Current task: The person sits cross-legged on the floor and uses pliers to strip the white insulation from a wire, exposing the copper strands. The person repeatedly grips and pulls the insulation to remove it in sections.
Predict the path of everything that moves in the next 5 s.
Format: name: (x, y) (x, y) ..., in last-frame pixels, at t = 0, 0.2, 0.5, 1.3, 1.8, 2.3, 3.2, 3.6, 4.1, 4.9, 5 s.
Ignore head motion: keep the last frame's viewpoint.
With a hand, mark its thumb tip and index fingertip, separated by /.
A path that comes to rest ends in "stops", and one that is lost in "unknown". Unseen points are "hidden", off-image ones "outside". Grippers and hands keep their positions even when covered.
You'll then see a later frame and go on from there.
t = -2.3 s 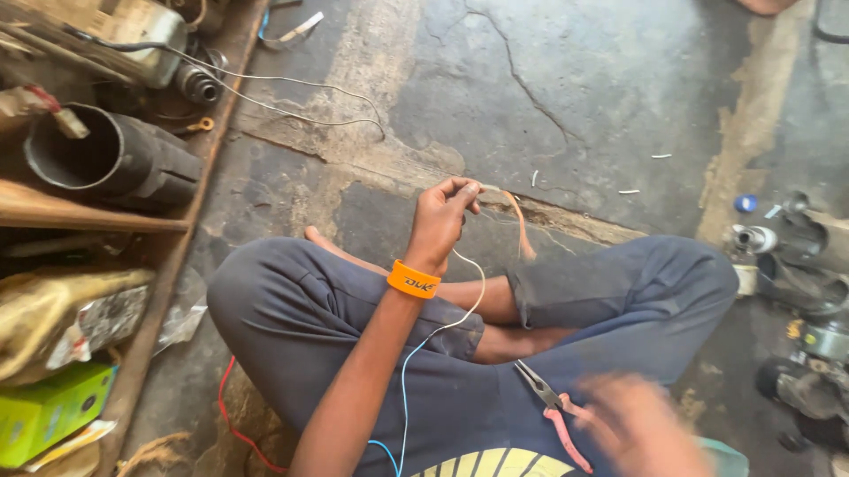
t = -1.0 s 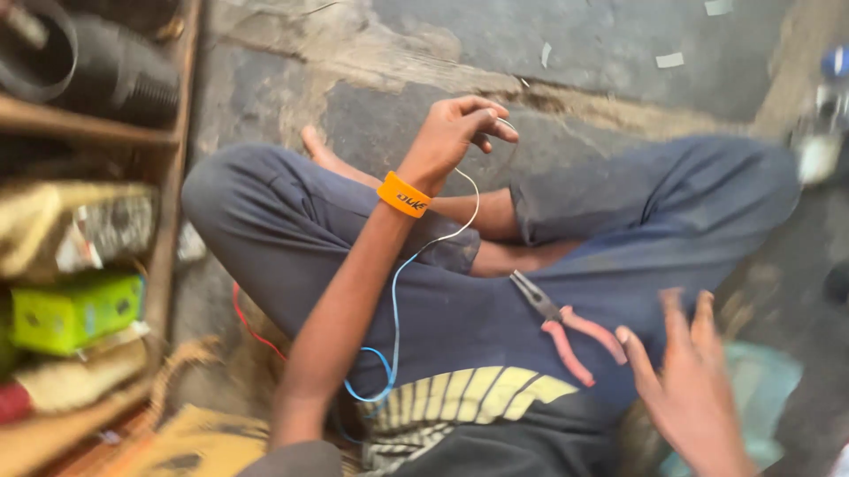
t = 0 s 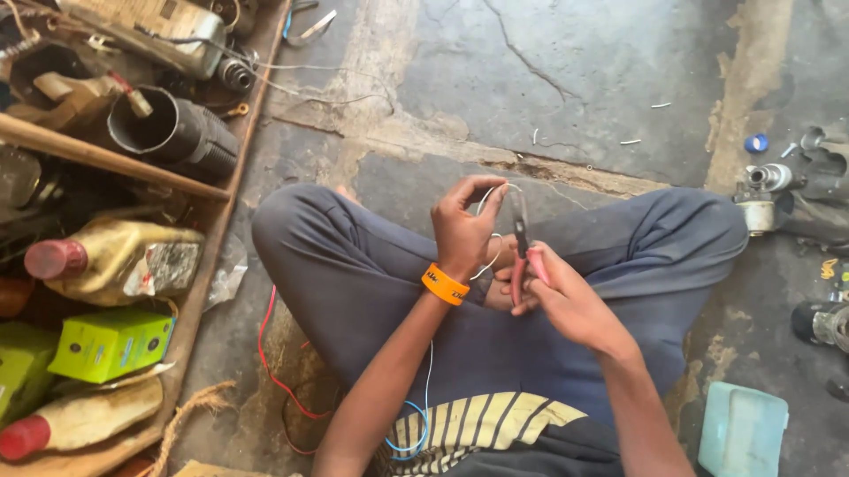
pink-handled needle-nose pliers: (523, 245) (521, 240) (526, 212) (522, 216) (527, 215) (521, 209) (532, 215) (527, 211) stops
white and blue wire with copper strands: (496, 238) (498, 237) (501, 232) (502, 241) (504, 240) (513, 176) (494, 203) (497, 211) (498, 203) stops
left hand: (504, 188)/(500, 182) (506, 192)/(503, 184) (511, 195)/(511, 187) (511, 204)/(506, 203) (512, 201)/(510, 201) (520, 135)/(537, 135) (525, 194)/(522, 161) (526, 209)/(521, 198) (520, 202)/(506, 202) (527, 202)/(498, 208) (527, 201)/(497, 206)
right hand: (528, 273)/(512, 260) (520, 256)/(510, 261) (522, 237)/(521, 207) (522, 234)/(518, 200) (522, 229)/(520, 204) (518, 222)/(512, 212) (526, 221)/(516, 208) (535, 229)/(530, 206) (524, 225)/(516, 206) stops

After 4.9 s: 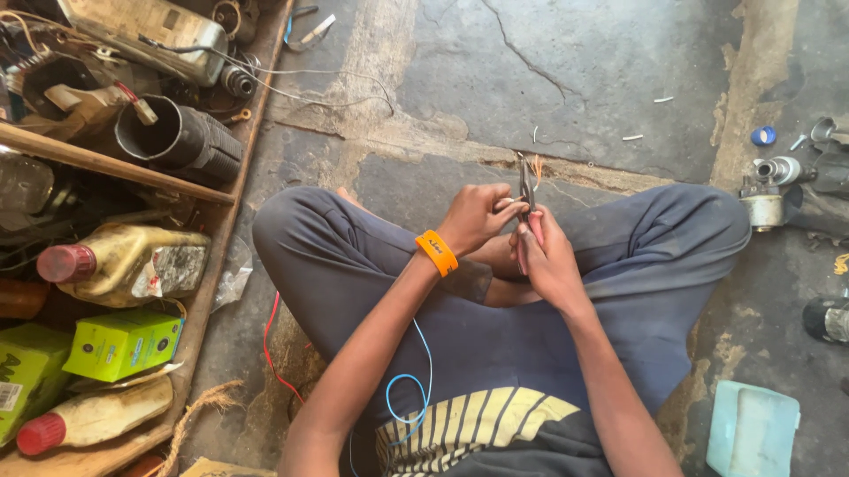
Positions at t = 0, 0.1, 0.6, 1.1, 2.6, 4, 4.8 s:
pink-handled needle-nose pliers: (528, 212) (529, 211) (537, 205) (538, 204) (534, 210) (530, 226) (510, 239)
white and blue wire with copper strands: (496, 208) (494, 205) (482, 202) (464, 201) (469, 234) (462, 201) (458, 204)
left hand: (524, 205)/(495, 212) (524, 205)/(493, 210) (529, 198)/(481, 212) (508, 197)/(459, 211) (504, 247)/(461, 243) (467, 203)/(478, 182) (470, 201)/(474, 169)
right hand: (522, 225)/(514, 211) (523, 224)/(515, 210) (528, 220)/(528, 199) (529, 221)/(537, 195) (528, 224)/(521, 206) (532, 237)/(518, 223) (517, 252)/(510, 223)

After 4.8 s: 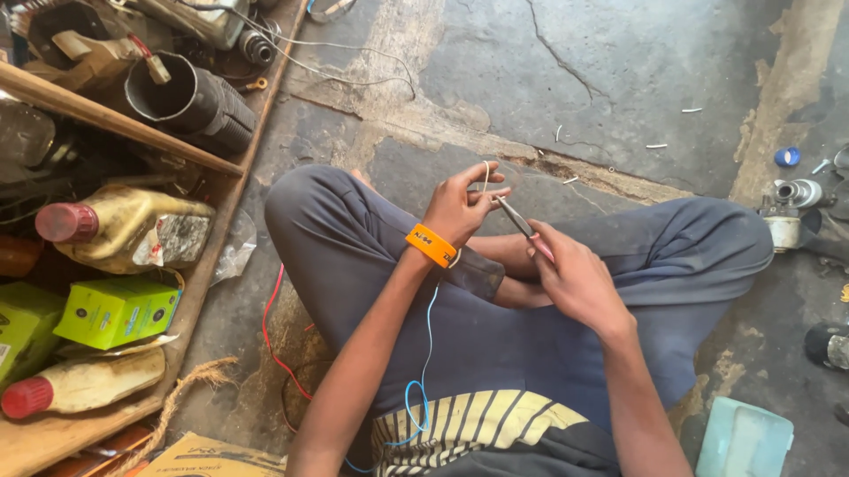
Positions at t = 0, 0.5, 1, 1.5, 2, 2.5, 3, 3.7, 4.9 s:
pink-handled needle-nose pliers: (531, 236) (561, 218) (556, 220) (545, 222) (549, 216) (553, 218) (553, 219) (555, 218) (539, 219)
white and blue wire with copper strands: (478, 196) (496, 197) (496, 226) (485, 255) (503, 257) (509, 260) (511, 262) (506, 265) (516, 189)
left hand: (491, 194)/(498, 162) (507, 222)/(502, 187) (522, 187)/(526, 191) (529, 190)/(526, 190) (540, 200)/(532, 196) (546, 205)/(540, 202) (549, 207)/(538, 202) (547, 206)/(539, 206) (552, 148)/(552, 136)
right hand: (536, 250)/(532, 220) (559, 223)/(549, 210) (551, 230)/(547, 206) (539, 236)/(537, 206) (539, 231)/(538, 203) (537, 231)/(533, 236) (539, 229)/(534, 235) (542, 227)/(544, 228) (535, 218)/(527, 228)

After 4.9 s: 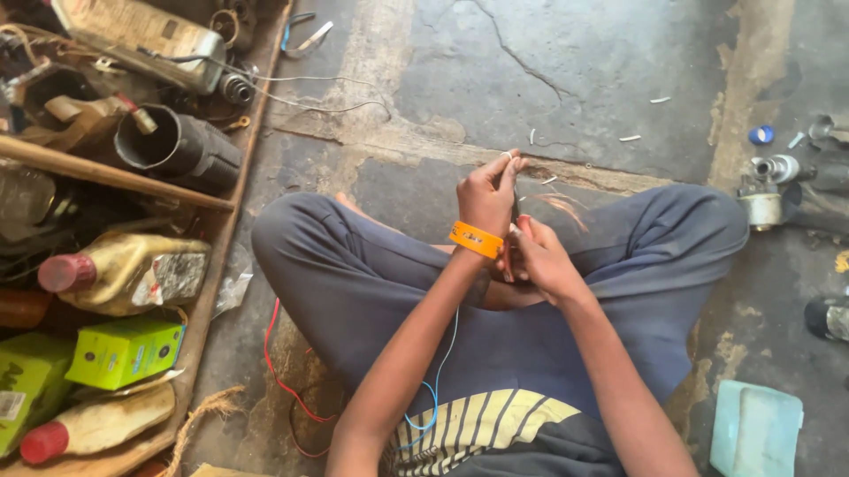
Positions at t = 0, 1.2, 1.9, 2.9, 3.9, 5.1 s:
pink-handled needle-nose pliers: (515, 225) (525, 222) (524, 220) (540, 217) (587, 214) (505, 231)
white and blue wire with copper strands: (488, 199) (496, 213) (492, 217) (475, 217) (439, 191) (456, 197)
left hand: (517, 157)/(517, 145) (520, 220)/(502, 217) (519, 222)/(494, 224) (511, 221)/(473, 227) (446, 187)/(449, 198) (468, 196)/(477, 178)
right hand: (511, 224)/(505, 235) (518, 235)/(519, 241) (519, 235)/(519, 241) (531, 222)/(526, 217) (595, 218)/(570, 207) (505, 237)/(496, 244)

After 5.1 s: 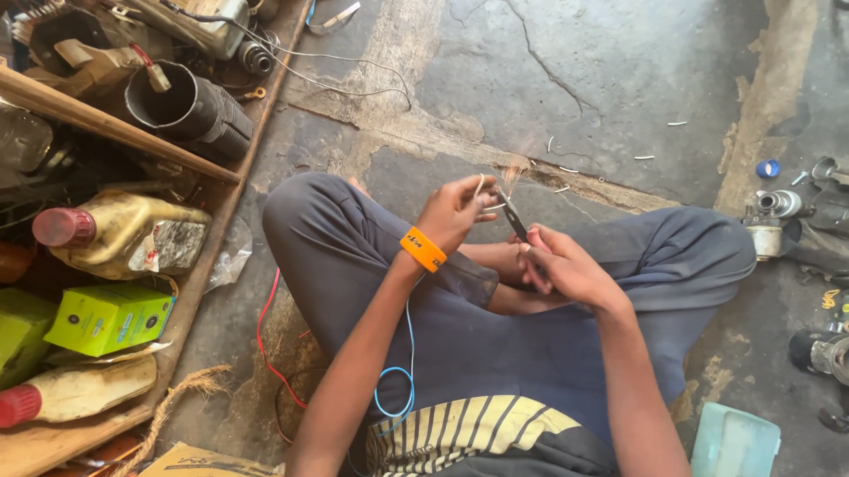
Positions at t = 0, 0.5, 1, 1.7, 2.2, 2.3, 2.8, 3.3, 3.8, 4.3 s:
pink-handled needle-nose pliers: (521, 235) (560, 218) (560, 221) (538, 224) (528, 225) (529, 224) (524, 223) (522, 224) (519, 221) (533, 222)
white and blue wire with copper strands: (475, 195) (435, 220) (444, 230) (443, 222) (444, 225) (445, 225) (445, 220) (444, 218) (482, 197) (486, 224)
left hand: (488, 195)/(498, 178) (344, 237)/(353, 237) (328, 223)/(256, 205) (511, 209)/(511, 204) (513, 214)/(512, 210) (513, 213)/(512, 208) (513, 215)/(508, 212) (512, 215)/(504, 215) (511, 169)/(522, 163) (519, 215)/(515, 206)
right hand: (521, 241)/(510, 247) (560, 219)/(539, 220) (560, 222)/(539, 222) (532, 244)/(520, 230) (525, 239)/(528, 209) (525, 237)/(528, 210) (521, 241)/(518, 216) (520, 240)/(516, 224) (513, 235)/(509, 238) (527, 232)/(523, 238)

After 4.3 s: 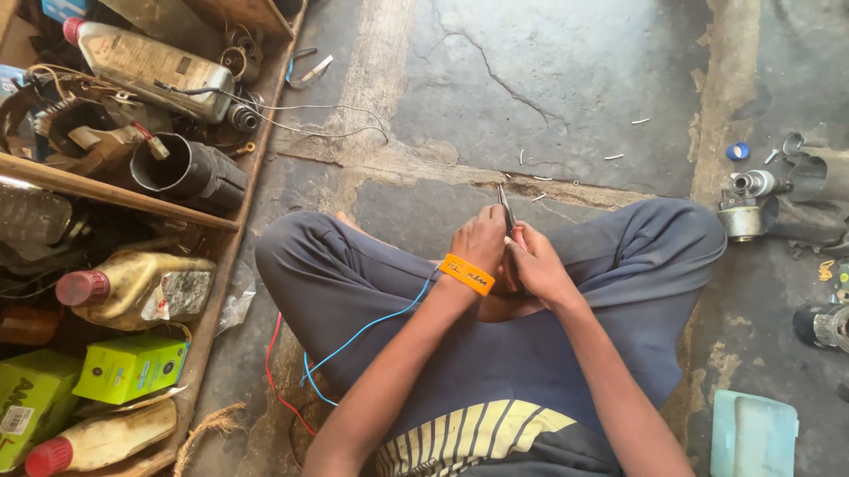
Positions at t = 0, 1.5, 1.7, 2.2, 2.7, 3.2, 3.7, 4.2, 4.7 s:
pink-handled needle-nose pliers: (512, 229) (508, 227) (510, 227) (518, 222) (543, 215) (552, 214) (553, 211) (583, 212) (524, 234)
white and blue wire with copper strands: (471, 236) (479, 230) (480, 229) (472, 224) (466, 225) (448, 235) (439, 250) (425, 232) (438, 212)
left hand: (500, 224)/(496, 217) (505, 227)/(483, 234) (506, 226)/(482, 234) (510, 223)/(467, 235) (497, 225)/(456, 236) (473, 232)/(440, 244) (464, 248)/(434, 262) (456, 232)/(423, 243) (436, 215)/(444, 209)
right hand: (508, 239)/(505, 245) (506, 242)/(504, 243) (509, 242)/(503, 243) (514, 235)/(509, 235) (533, 224)/(528, 211) (542, 221)/(541, 210) (543, 220)/(543, 220) (578, 210)/(567, 207) (522, 242)/(511, 230)

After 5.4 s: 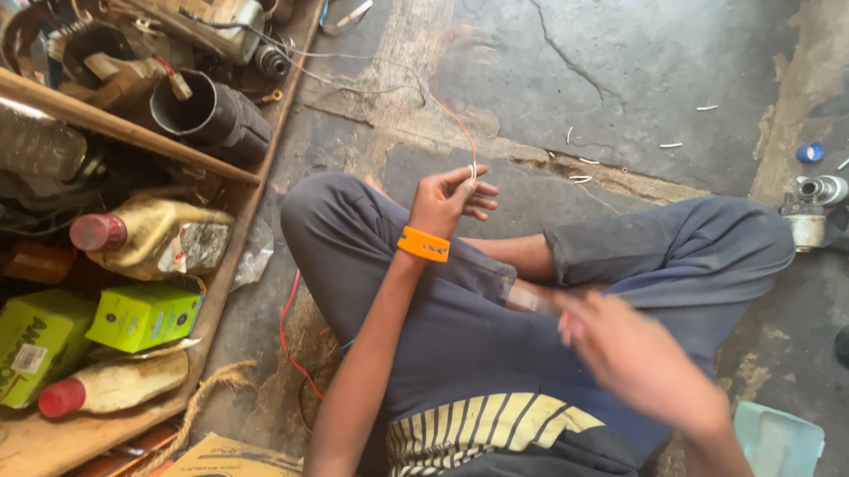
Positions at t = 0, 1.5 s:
pink-handled needle-nose pliers: (557, 305) (516, 376)
white and blue wire with copper strands: (472, 179) (500, 229)
left hand: (472, 180)/(485, 165) (508, 247)/(512, 228)
right hand: (571, 332)/(550, 295) (708, 257)/(783, 230)

